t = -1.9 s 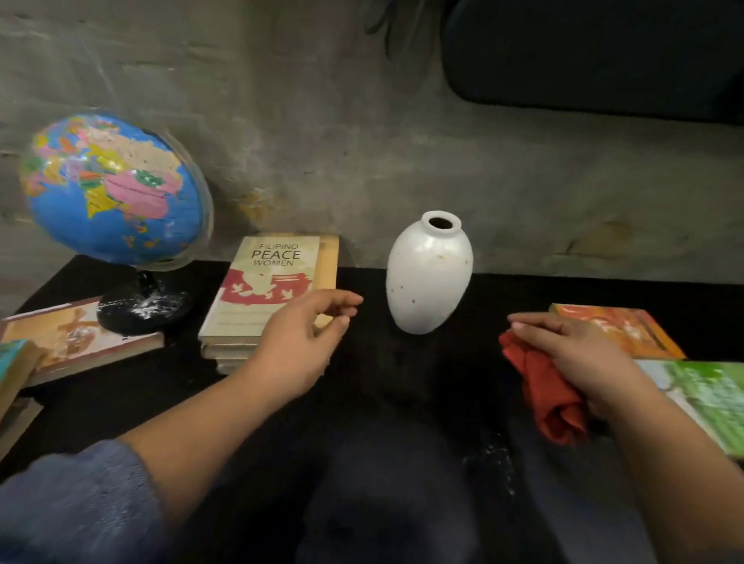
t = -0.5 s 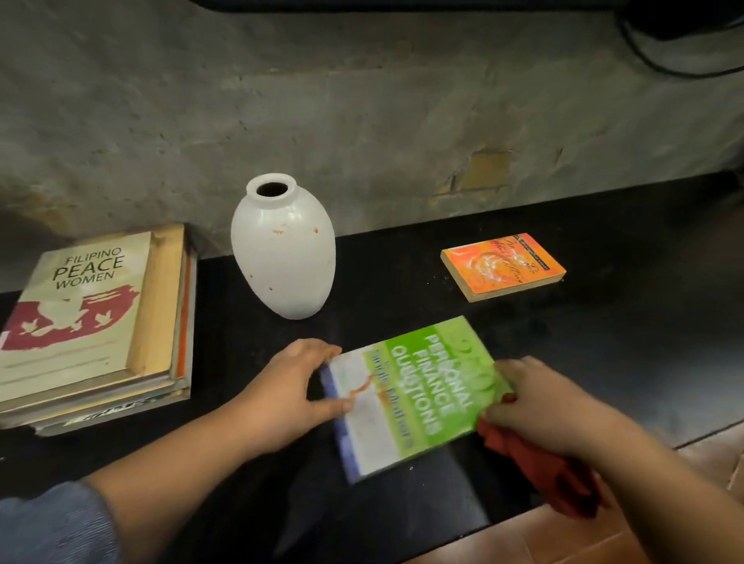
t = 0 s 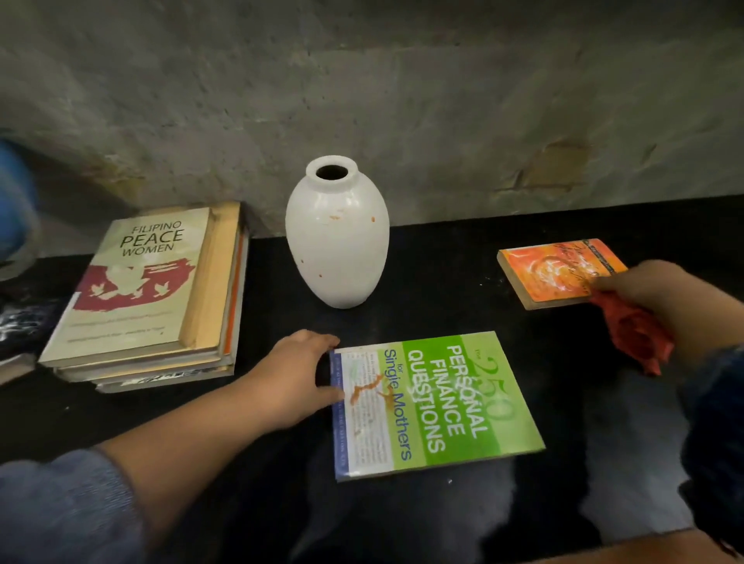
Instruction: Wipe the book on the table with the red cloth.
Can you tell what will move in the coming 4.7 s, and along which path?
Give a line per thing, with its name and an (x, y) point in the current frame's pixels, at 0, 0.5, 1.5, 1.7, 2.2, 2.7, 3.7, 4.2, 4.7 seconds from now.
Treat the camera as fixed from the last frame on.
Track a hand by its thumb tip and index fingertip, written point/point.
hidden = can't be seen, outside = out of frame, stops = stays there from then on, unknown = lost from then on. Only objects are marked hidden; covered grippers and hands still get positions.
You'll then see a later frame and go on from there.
red cloth: (635, 331) (627, 341) (462, 454) (341, 467) (108, 529) (81, 540) (73, 510) (64, 505) (52, 509)
green personal finance book: (432, 404) (430, 419) outside outside outside outside outside outside outside
small bright orange book: (564, 272) (544, 281) (308, 419) outside hidden hidden hidden hidden hidden
left hand: (346, 393)/(341, 329) (347, 414)/(339, 370) outside outside outside outside outside outside outside
right hand: (587, 286)/(623, 298) (589, 303)/(601, 304) (430, 453)/(453, 421) (286, 449)/(315, 395) (92, 482)/(52, 487) (36, 512)/(35, 499) (14, 475)/(25, 458) (4, 471)/(16, 454) outside

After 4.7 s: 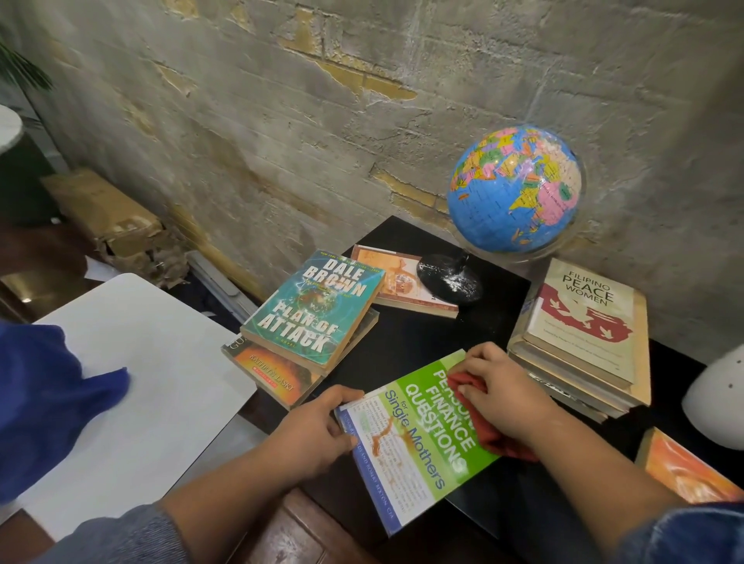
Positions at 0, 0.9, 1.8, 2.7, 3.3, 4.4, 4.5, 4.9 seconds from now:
red cloth: (484, 424) (483, 453) (467, 472) (466, 443) (456, 426) (456, 473) (463, 465) (451, 466)
right hand: (455, 384)/(445, 371) (463, 407)/(458, 393) (439, 416)/(438, 403) (435, 395)/(432, 386) (422, 390)/(415, 382) (421, 414)/(421, 400) (438, 404)/(437, 392) (421, 409)/(422, 396)

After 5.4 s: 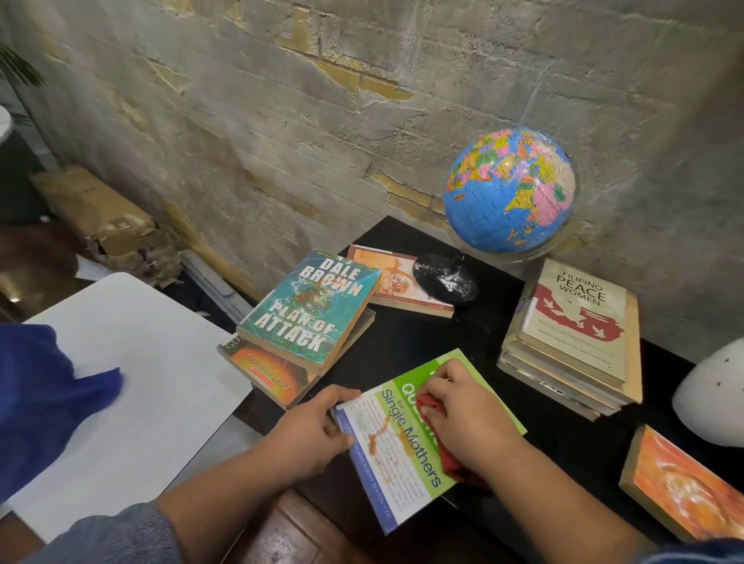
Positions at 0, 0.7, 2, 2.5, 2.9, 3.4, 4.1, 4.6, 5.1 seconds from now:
red cloth: (446, 451) (477, 414) (492, 499) (459, 497) (467, 481) (459, 470) (438, 435) (430, 429) (448, 454)
green personal finance book: (422, 435) (422, 435) (422, 435) (417, 396) (419, 391) stops
left hand: (352, 436)/(362, 394) (352, 436)/(362, 396) (352, 434)/(359, 403) (369, 447)/(362, 396) (368, 424)/(371, 380) (372, 425)/(371, 366) stops
right hand: (417, 400)/(409, 389) (458, 368)/(458, 359) (464, 438)/(464, 425) (436, 467)/(428, 443) (433, 438)/(422, 420) (424, 433)/(412, 419) (413, 405)/(402, 393) (405, 398)/(392, 389) (410, 414)/(396, 405)

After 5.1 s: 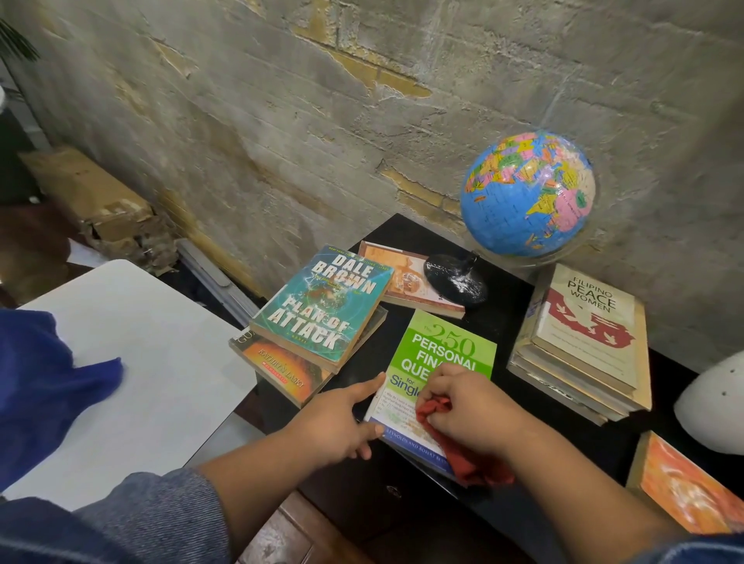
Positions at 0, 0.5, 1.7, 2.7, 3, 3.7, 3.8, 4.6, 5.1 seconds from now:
red cloth: (463, 456) (473, 474) (452, 413) (397, 378) (390, 398) (435, 322) (438, 327) (467, 436) (513, 523)
left hand: (384, 426)/(384, 368) (383, 425)/(384, 369) (385, 424)/(386, 368) (381, 419)/(383, 372) (380, 419)/(385, 374) (376, 419)/(383, 377) (375, 417)/(382, 377) (377, 417)/(383, 377) (392, 402)/(392, 406)
right hand: (425, 414)/(411, 405) (439, 443)/(426, 436) (433, 375)/(422, 359) (390, 418)/(381, 391) (379, 431)/(368, 396) (423, 328)/(428, 314) (416, 344)/(419, 327) (449, 464)/(440, 430) (475, 471)/(474, 451)

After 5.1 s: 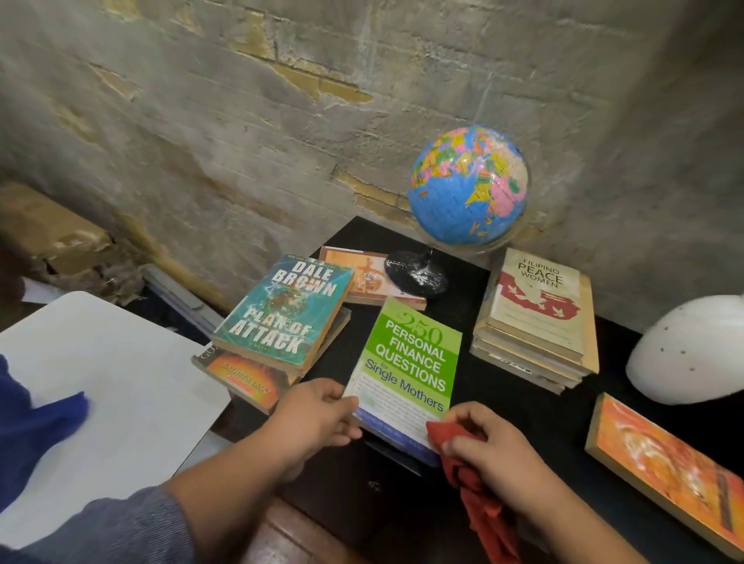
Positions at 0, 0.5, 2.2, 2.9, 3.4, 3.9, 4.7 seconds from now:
red cloth: (477, 494) (561, 465) outside outside outside (534, 521) (492, 411)
green personal finance book: (405, 374) (494, 323) (546, 294) stops
small bright orange book: (667, 467) (667, 467) (711, 461) (629, 468) (577, 452) (481, 403) (431, 391)
left hand: (356, 397)/(358, 402) (426, 351)/(436, 348) (570, 431)/(553, 389) (547, 451)/(527, 404) (449, 392)/(450, 371) (406, 383)/(407, 344) (376, 391)/(376, 348)
right hand: (439, 451)/(437, 433) (541, 432)/(534, 371) (679, 451)/(665, 415) outside/(695, 503) (658, 548)/(619, 524) (485, 480)/(464, 462) (487, 405)/(482, 383)

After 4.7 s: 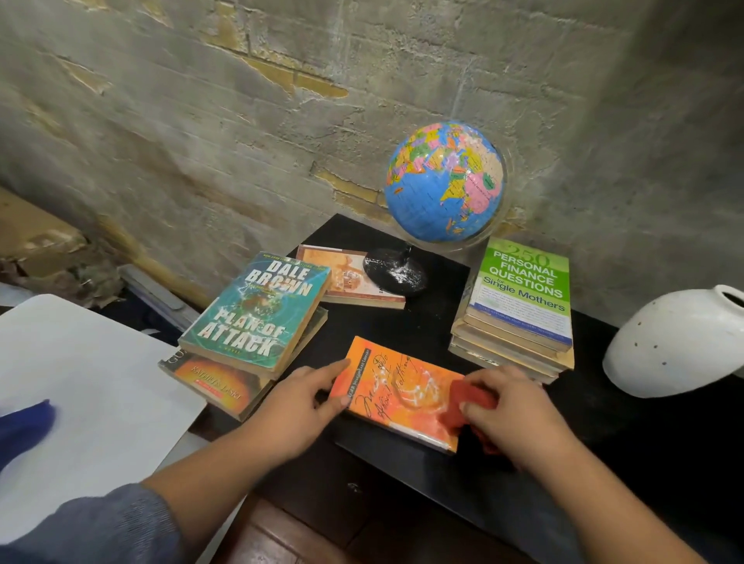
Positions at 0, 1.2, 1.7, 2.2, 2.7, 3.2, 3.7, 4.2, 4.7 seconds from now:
red cloth: (467, 409) (446, 388) (437, 383) (419, 403) (414, 403) (411, 396) (411, 378) (409, 370) (400, 359)
right hand: (463, 404)/(458, 382) (445, 383)/(434, 366) (436, 376)/(425, 362) (417, 394)/(407, 378) (406, 397)/(406, 371) (401, 387)/(406, 370) (400, 372)/(407, 356) (401, 367)/(396, 348) (390, 372)/(376, 352)

